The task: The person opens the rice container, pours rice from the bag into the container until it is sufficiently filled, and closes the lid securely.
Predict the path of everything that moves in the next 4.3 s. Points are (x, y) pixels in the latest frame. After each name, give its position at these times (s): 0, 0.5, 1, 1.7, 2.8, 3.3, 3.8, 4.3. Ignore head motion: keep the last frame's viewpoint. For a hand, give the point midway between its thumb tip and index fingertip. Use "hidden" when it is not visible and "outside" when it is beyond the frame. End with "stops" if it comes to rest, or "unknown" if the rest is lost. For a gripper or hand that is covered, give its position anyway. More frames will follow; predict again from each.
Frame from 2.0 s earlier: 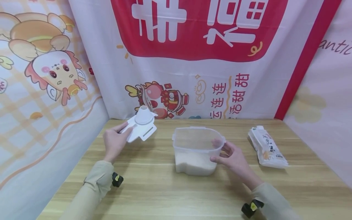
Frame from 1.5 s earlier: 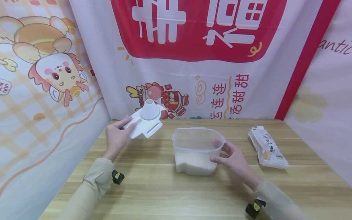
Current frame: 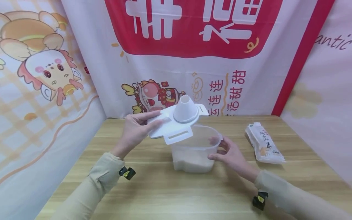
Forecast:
white lid with cone spout: (178, 121) (189, 127) (197, 130) (199, 134) stops
clear plastic rice container: (195, 152) (194, 155) (194, 156) (193, 157) stops
left hand: (158, 117) (169, 122) (178, 124) (182, 126) (183, 128) (183, 126) (168, 120) (161, 125)
right hand: (207, 146) (208, 146) (208, 146) (209, 146) (210, 148) (213, 145) (217, 128) (210, 129)

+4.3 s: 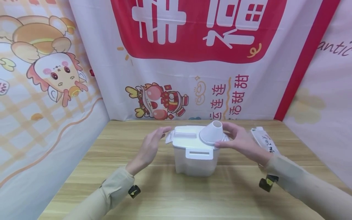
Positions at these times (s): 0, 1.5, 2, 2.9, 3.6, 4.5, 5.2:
left hand: (165, 127) (162, 135) (165, 137) (169, 138) stops

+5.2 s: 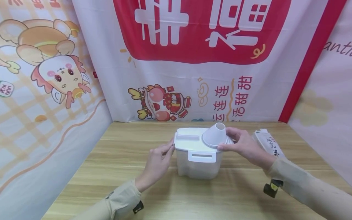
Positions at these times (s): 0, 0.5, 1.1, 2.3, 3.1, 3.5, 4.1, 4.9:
left hand: (172, 142) (172, 143) (173, 142) (173, 143) (173, 143) (175, 141) (193, 140) (199, 139)
right hand: (215, 137) (215, 137) (215, 137) (215, 137) (215, 137) (217, 136) (230, 139) (229, 144)

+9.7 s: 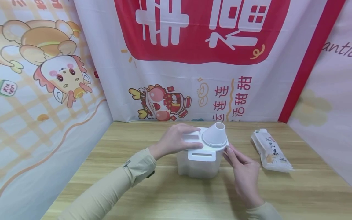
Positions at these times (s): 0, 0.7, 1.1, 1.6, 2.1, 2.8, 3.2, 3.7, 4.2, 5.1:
left hand: (198, 137) (198, 137) (198, 137) (198, 137) (198, 137) (199, 137) (187, 125) (180, 129) (180, 131) (176, 137)
right hand: (226, 146) (226, 145) (226, 146) (226, 146) (226, 146) (225, 146) (227, 148) (221, 149) (217, 145) (212, 147)

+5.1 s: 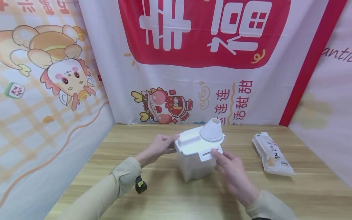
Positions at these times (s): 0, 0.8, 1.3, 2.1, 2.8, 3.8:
left hand: (178, 140) (182, 146) (186, 150) (188, 151) (186, 151) (175, 137)
right hand: (213, 149) (208, 143) (206, 140) (206, 139) (208, 138) (211, 137)

